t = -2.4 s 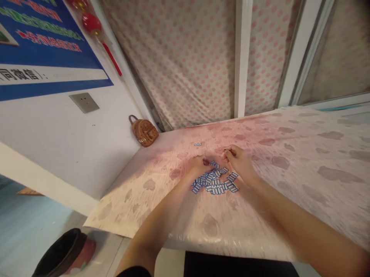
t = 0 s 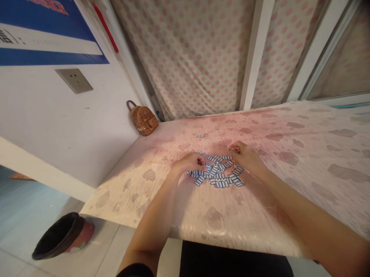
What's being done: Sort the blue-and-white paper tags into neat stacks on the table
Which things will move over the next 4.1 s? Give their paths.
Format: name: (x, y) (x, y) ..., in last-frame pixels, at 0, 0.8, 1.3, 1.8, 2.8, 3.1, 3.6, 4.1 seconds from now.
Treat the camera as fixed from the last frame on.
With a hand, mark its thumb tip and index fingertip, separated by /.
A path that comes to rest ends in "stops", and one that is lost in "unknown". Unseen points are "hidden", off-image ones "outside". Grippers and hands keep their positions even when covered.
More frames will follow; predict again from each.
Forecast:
left hand: (208, 171)/(204, 168) (208, 167)/(205, 165) (207, 156)/(204, 158) (203, 157)/(202, 161) (199, 156)/(202, 157) (208, 156)/(205, 156) (211, 170)/(207, 163) (212, 167)/(206, 163)
right hand: (232, 150)/(230, 149) (232, 149)/(228, 149) (230, 149)/(225, 149) (222, 154)/(218, 155) (223, 154)/(220, 157) (218, 155)/(216, 156) (223, 150)/(223, 153) (223, 150)/(223, 153)

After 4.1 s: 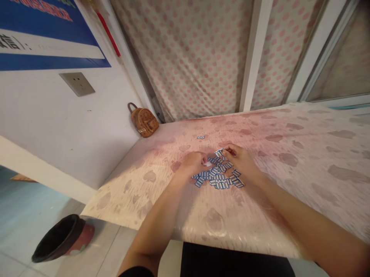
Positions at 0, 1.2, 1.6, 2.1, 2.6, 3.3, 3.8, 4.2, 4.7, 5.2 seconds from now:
blue-and-white paper tag: hidden hidden (195, 163) (208, 158) (211, 161) hidden hidden hidden hidden hidden
left hand: (213, 168)/(206, 164) (191, 166)/(191, 163) (191, 165)/(191, 163) (208, 158)/(206, 159) (211, 159)/(210, 162) (213, 161)/(213, 161) (211, 172)/(210, 171) (212, 168)/(208, 166) (212, 161)/(208, 164) (207, 157)/(206, 159)

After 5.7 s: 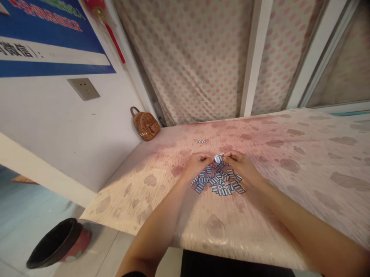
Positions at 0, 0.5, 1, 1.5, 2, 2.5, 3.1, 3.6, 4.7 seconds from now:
stack of blue-and-white paper tags: (219, 158) (219, 156) (220, 159) (221, 159) (219, 156) (217, 154) (219, 155) (218, 153) (230, 147)
right hand: (223, 157)/(225, 161) (221, 159)/(222, 157) (219, 161)/(213, 155) (219, 161)/(214, 154) (220, 160)/(216, 153) (224, 156)/(223, 159) (223, 160)/(216, 153) (221, 157)/(218, 153) (232, 147)/(234, 154)

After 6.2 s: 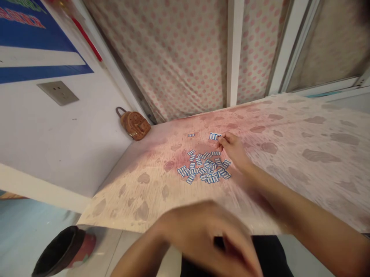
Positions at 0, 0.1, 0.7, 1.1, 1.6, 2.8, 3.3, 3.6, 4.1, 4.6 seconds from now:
left hand: (242, 253)/(242, 250) (218, 196)/(218, 198) (199, 177)/(197, 177) (200, 177)/(200, 170) (222, 218)/(223, 190) (226, 196)/(219, 177) (228, 193)/(221, 175) (231, 193)/(224, 173) (224, 173)/(218, 169) (215, 159)/(214, 159)

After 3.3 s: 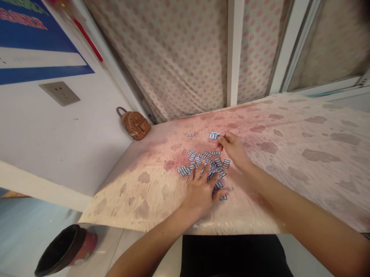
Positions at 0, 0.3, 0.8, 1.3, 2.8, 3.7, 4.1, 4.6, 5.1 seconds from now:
stack of blue-and-white paper tags: (214, 136) (214, 137) (214, 137) (217, 134) (206, 147) (206, 148) (208, 149) (205, 146) (215, 137)
left hand: (227, 192)/(220, 174) (230, 193)/(223, 173) (224, 173)/(218, 168) (215, 159)/(214, 159) (204, 147)/(204, 148) (202, 147)/(204, 147) (204, 147)/(206, 147) (201, 146)/(203, 146) (190, 147)/(192, 147)
right hand: (216, 135)/(219, 142) (216, 136)/(219, 142) (216, 136)/(219, 142) (219, 133)/(221, 141) (209, 147)/(212, 147) (207, 152)/(204, 140) (207, 151)/(201, 145) (208, 146)/(208, 148) (218, 137)/(218, 140)

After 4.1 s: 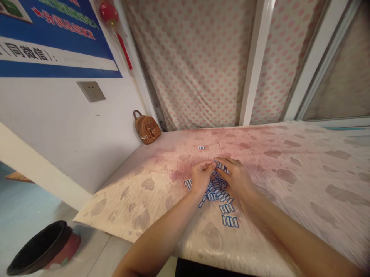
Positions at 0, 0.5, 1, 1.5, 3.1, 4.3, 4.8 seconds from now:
stack of blue-and-white paper tags: (220, 165) (218, 162) (229, 154) (234, 151) (232, 152) stops
left hand: (217, 163)/(218, 163) (214, 161)/(216, 162) (200, 160)/(202, 161) (187, 166)/(186, 170) (182, 165)/(181, 167) (200, 178)/(194, 159) unknown
right hand: (219, 168)/(213, 160) (221, 163)/(220, 165) (232, 155)/(232, 159) (237, 152)/(237, 156) (235, 152)/(236, 157) stops

